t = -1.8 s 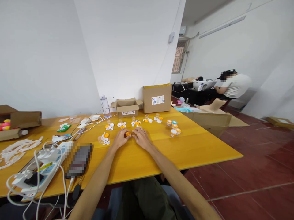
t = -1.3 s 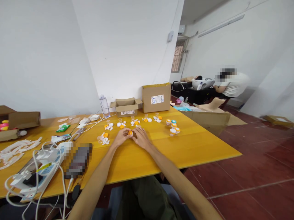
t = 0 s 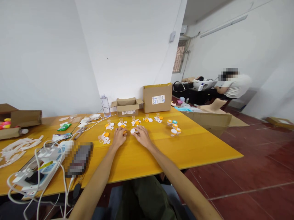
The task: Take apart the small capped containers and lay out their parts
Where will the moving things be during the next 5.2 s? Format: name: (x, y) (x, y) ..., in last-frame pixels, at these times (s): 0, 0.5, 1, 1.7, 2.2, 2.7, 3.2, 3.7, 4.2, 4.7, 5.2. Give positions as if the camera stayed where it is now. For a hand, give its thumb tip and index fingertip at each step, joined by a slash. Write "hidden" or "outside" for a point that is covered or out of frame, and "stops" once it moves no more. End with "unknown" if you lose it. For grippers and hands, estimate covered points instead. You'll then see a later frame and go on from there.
left hand: (125, 133)/(128, 131) (133, 131)/(133, 129) (134, 133)/(134, 132) (133, 133)/(135, 132) (132, 133)/(133, 131) (131, 133)/(134, 131) (129, 133)/(133, 131) (132, 134)/(134, 132) (134, 134)/(135, 132) (135, 135)/(136, 133) (130, 134)/(132, 131)

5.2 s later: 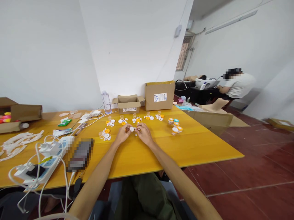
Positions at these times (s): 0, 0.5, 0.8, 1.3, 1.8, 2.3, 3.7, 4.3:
left hand: (131, 131)/(133, 128) (131, 130)/(134, 127) (131, 131)/(134, 129) (134, 137)/(135, 133) (132, 132)/(133, 129) (133, 135)/(135, 134) (133, 132)/(137, 135) (135, 132)/(135, 135)
right hand: (135, 131)/(134, 132) (134, 132)/(133, 130) (133, 134)/(131, 132) (135, 129)/(134, 131) (136, 128)/(135, 131) (141, 124)/(140, 127) (139, 126)/(137, 128) (139, 126)/(138, 128)

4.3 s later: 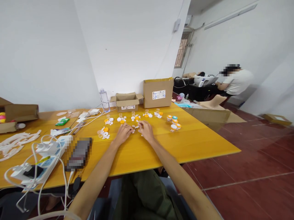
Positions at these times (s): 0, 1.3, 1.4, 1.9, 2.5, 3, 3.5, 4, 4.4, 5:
left hand: (133, 130)/(133, 133) (136, 129)/(139, 130) (135, 129)/(138, 131) (133, 132)/(134, 134) (133, 130)/(135, 133) (133, 131)/(135, 133) (126, 126)/(129, 126) (129, 131)/(128, 130) (130, 127)/(129, 128) (128, 129)/(129, 127)
right hand: (138, 124)/(136, 126) (142, 122)/(140, 125) (143, 123)/(141, 125) (142, 134)/(140, 136) (138, 133)/(135, 132) (139, 132)/(135, 131) (140, 134)/(133, 133) (141, 133)/(135, 128) (147, 128)/(143, 126) (145, 128)/(143, 126)

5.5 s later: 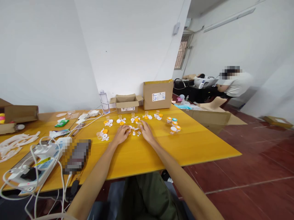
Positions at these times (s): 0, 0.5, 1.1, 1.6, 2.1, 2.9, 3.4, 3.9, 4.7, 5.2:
orange cap ring: (128, 132) (130, 133) (128, 133) hidden hidden hidden (153, 127) stops
white round cap insert: (130, 127) hidden hidden hidden hidden (151, 124) stops
small clear container with orange and white cap: (173, 130) (173, 130) (173, 130) (173, 130) (173, 130) (173, 130) hidden hidden (140, 136) (139, 135)
left hand: (130, 131)/(132, 130) (129, 128)/(131, 128) (123, 122)/(127, 125) (125, 124)/(127, 127) (126, 125)/(127, 129) (126, 125)/(126, 130) (126, 125)/(127, 130) (130, 128)/(131, 132) (138, 135)/(143, 135) (138, 134)/(141, 135)
right hand: (140, 125)/(138, 122) (137, 126)/(134, 124) (124, 134)/(126, 131) (129, 131)/(129, 131) (144, 126)/(143, 127) (152, 124)/(152, 118) (169, 129)/(168, 124) (154, 137)/(153, 132) (163, 120)/(166, 117) (170, 125)/(171, 124)

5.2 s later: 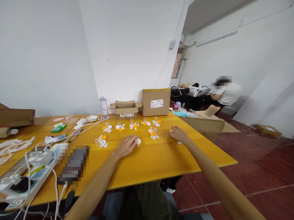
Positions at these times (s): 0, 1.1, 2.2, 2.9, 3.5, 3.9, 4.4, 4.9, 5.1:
small clear container with orange and white cap: (138, 142) (133, 137) (132, 137) (132, 136) (132, 136) (131, 134) (127, 132) (130, 136) (130, 138)
bunch of small orange- and blue-capped containers: (175, 133) (182, 137) stops
left hand: (137, 141)/(140, 142) (136, 140)/(134, 136) (134, 138)/(134, 136) (133, 136)/(134, 137) (133, 135)/(132, 139) (131, 133)/(130, 137) (130, 133)/(128, 132) (133, 139)/(130, 135) (134, 141)/(132, 137)
right hand: (169, 132)/(169, 131) (134, 135)/(135, 139) (133, 136)/(134, 139) (133, 136)/(134, 138) (133, 135)/(133, 140) (134, 136)/(135, 135) (134, 132)/(134, 131) (131, 136)/(131, 136) (130, 138)/(132, 137)

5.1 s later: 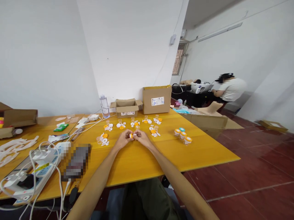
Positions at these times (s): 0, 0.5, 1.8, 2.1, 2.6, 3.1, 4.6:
left hand: (135, 139)/(133, 135) (135, 140)/(133, 138) (134, 140)/(135, 137) (134, 139)/(135, 137) (129, 138)/(129, 134) (131, 136)/(133, 133) (134, 136)/(133, 134)

